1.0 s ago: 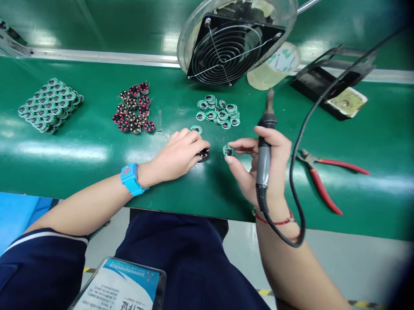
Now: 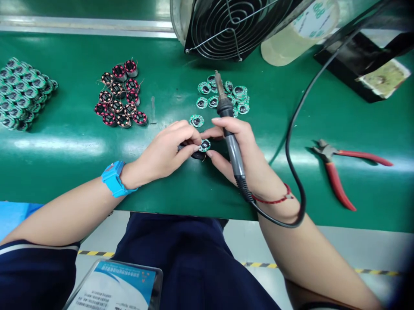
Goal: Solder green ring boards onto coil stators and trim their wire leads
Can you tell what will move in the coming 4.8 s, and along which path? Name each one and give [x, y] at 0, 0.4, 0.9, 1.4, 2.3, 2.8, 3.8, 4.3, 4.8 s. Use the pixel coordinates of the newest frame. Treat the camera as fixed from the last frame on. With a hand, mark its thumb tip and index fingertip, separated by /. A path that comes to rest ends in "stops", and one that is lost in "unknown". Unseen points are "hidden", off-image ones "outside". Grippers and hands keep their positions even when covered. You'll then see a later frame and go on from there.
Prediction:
grey soldering iron: [232, 138] [227, 134] [233, 142] [292, 174] [276, 179] [243, 159] [228, 161] [228, 161] [256, 175]
right hand: [207, 154]/[209, 122] [202, 152]/[203, 130] [209, 150]/[211, 128] [282, 167]/[285, 148] [270, 167]/[246, 161] [220, 151]/[224, 124] [211, 158]/[206, 139] [210, 157]/[207, 136] [227, 156]/[239, 128]

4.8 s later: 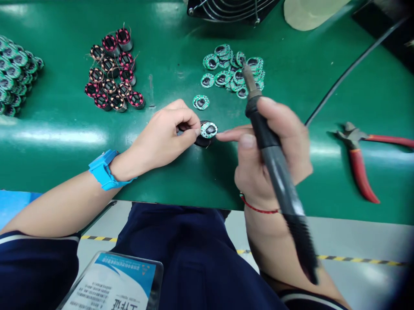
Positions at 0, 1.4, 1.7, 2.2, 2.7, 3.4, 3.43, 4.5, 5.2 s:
grey soldering iron: [273, 159] [282, 152] [232, 142] [232, 128] [234, 135] [243, 147] [244, 147] [306, 150] [236, 132]
left hand: [194, 130]/[196, 137] [193, 132]/[193, 139] [191, 129]/[193, 136] [192, 136]/[193, 138] [202, 134]/[205, 139] [200, 130]/[203, 135] [200, 129]/[203, 135] [195, 128]/[198, 137] [194, 128]/[198, 132]
right hand: [236, 140]/[255, 100] [258, 136]/[282, 93] [213, 140]/[205, 110] [205, 140]/[211, 108] [212, 140]/[211, 111] [219, 143]/[218, 117] [220, 142]/[219, 115] [306, 142]/[276, 126] [208, 141]/[216, 109]

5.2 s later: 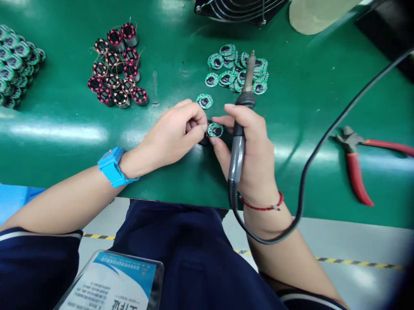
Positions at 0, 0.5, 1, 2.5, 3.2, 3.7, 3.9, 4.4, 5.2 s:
grey soldering iron: [240, 131] [261, 139] [271, 132] [224, 97] [288, 127] [262, 142] [248, 140] [261, 136] [240, 140]
green ring board: [215, 130] [226, 131] [231, 132] [151, 58] stops
copper-wound coil stator: [208, 134] [209, 130] [215, 123] [153, 68] stops
green ring board: hidden hidden hidden hidden [246, 118] [231, 129] [223, 132] [236, 128] [214, 134]
red-wound coil stator: hidden hidden hidden [143, 97] [206, 130] [217, 134] [210, 133] [220, 133] [206, 137]
left hand: [197, 126]/[201, 130] [212, 134]/[215, 131] [218, 118]/[228, 117] [134, 107]/[143, 90] [204, 135]/[202, 126] [213, 137]/[212, 129] [209, 136]/[213, 134] [219, 138]/[226, 127] [202, 132]/[195, 140]
right hand: [211, 140]/[221, 107] [215, 144]/[244, 111] [223, 145]/[250, 115] [194, 109]/[212, 80] [235, 130]/[275, 96] [228, 137]/[254, 108] [220, 142]/[236, 112] [230, 138]/[250, 109] [215, 142]/[222, 102]

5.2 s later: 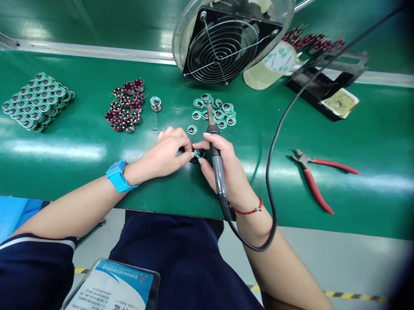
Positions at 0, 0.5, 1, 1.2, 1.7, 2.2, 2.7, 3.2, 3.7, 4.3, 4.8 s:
grey soldering iron: [217, 158] [219, 155] [229, 161] [222, 160] [224, 160] [231, 158] [242, 154] [224, 161] [221, 159] [221, 152] [255, 181]
green ring board: [199, 154] [207, 151] [207, 157] [208, 157] [206, 156] [202, 148] [206, 145] [199, 152] stops
left hand: [191, 152]/[186, 158] [187, 147]/[194, 146] [192, 155]/[202, 146] [195, 157]/[202, 150] [196, 156]/[196, 150] [197, 153]/[191, 157] [189, 148]/[193, 142] [180, 150]/[191, 149] [191, 149]/[192, 150] [196, 148]/[195, 152] [190, 147]/[191, 150]
right hand: [201, 160]/[201, 134] [198, 163]/[205, 136] [211, 166]/[217, 138] [205, 164]/[210, 139] [205, 163]/[212, 141] [203, 158]/[216, 134] [206, 155]/[220, 127] [203, 159]/[205, 136] [203, 159]/[203, 134] [202, 152]/[204, 131] [223, 161]/[231, 140]

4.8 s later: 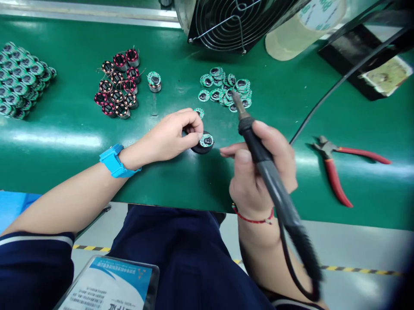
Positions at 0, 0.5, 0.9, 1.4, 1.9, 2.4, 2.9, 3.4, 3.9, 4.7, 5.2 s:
grey soldering iron: [268, 172] [298, 187] [295, 186] [280, 174] outside outside [387, 54] stops
bunch of red coil stators: hidden hidden hidden hidden outside outside outside outside outside [85, 34] [74, 38]
left hand: [195, 135]/[196, 139] [194, 136]/[195, 139] [195, 136]/[195, 139] [195, 136]/[195, 139] [196, 131]/[197, 130] [82, 13]/[94, 34] [103, 5]/outside outside outside [63, 1]/outside outside
right hand: [237, 152]/[252, 125] [269, 169]/[264, 151] [262, 170]/[261, 150] [254, 157]/[283, 129] outside outside [114, 66]/[98, 17] outside outside [70, 37]/[61, 16] [137, 70]/[117, 48]

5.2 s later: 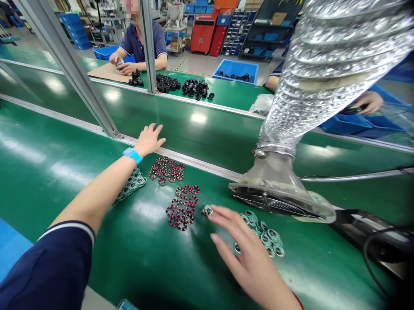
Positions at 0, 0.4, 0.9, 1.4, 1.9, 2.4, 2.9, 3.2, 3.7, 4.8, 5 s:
pile of red and copper coil stators: [183, 208] [183, 208] [183, 208] [178, 208] [193, 230] [199, 257] stops
bunch of red coil stators: [167, 170] [167, 170] [170, 174] [160, 173] [165, 179] [182, 188] stops
small bunch of red coil stators: hidden hidden [257, 169] [257, 169] [257, 169] [236, 159] [230, 154] [224, 154] [211, 177] [190, 183] [189, 182]
left hand: [164, 139]/[161, 126] [163, 139]/[164, 134] [176, 168]/[178, 153] [176, 173]/[178, 168] [179, 179]/[181, 173] [217, 166]/[218, 145] [221, 154]/[219, 146] [217, 152]/[214, 145] [200, 181]/[198, 173] [181, 166]/[179, 165] [180, 167]/[175, 166]

